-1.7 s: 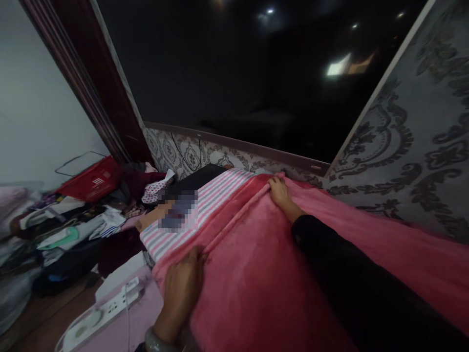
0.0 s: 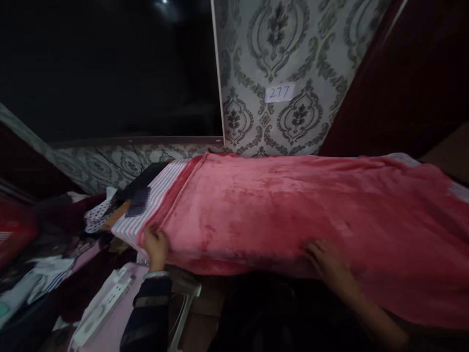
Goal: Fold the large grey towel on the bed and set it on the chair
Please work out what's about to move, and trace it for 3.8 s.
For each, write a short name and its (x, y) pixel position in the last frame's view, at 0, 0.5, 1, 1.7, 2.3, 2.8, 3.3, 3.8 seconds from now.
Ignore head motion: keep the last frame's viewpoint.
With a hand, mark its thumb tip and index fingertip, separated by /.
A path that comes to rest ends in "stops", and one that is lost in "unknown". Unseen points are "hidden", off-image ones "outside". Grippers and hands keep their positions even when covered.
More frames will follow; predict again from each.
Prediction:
pink fleece blanket: (319, 215) (299, 218) (277, 206) (268, 198) (276, 196) (275, 200) (294, 198) (282, 191)
left hand: (158, 229)/(156, 222) (151, 233)/(148, 229) (227, 211)/(226, 200) (241, 216)/(243, 207) unknown
right hand: (307, 251)/(301, 253) (299, 253)/(296, 258) (347, 240)/(338, 237) outside outside outside (450, 235)/(415, 219) outside

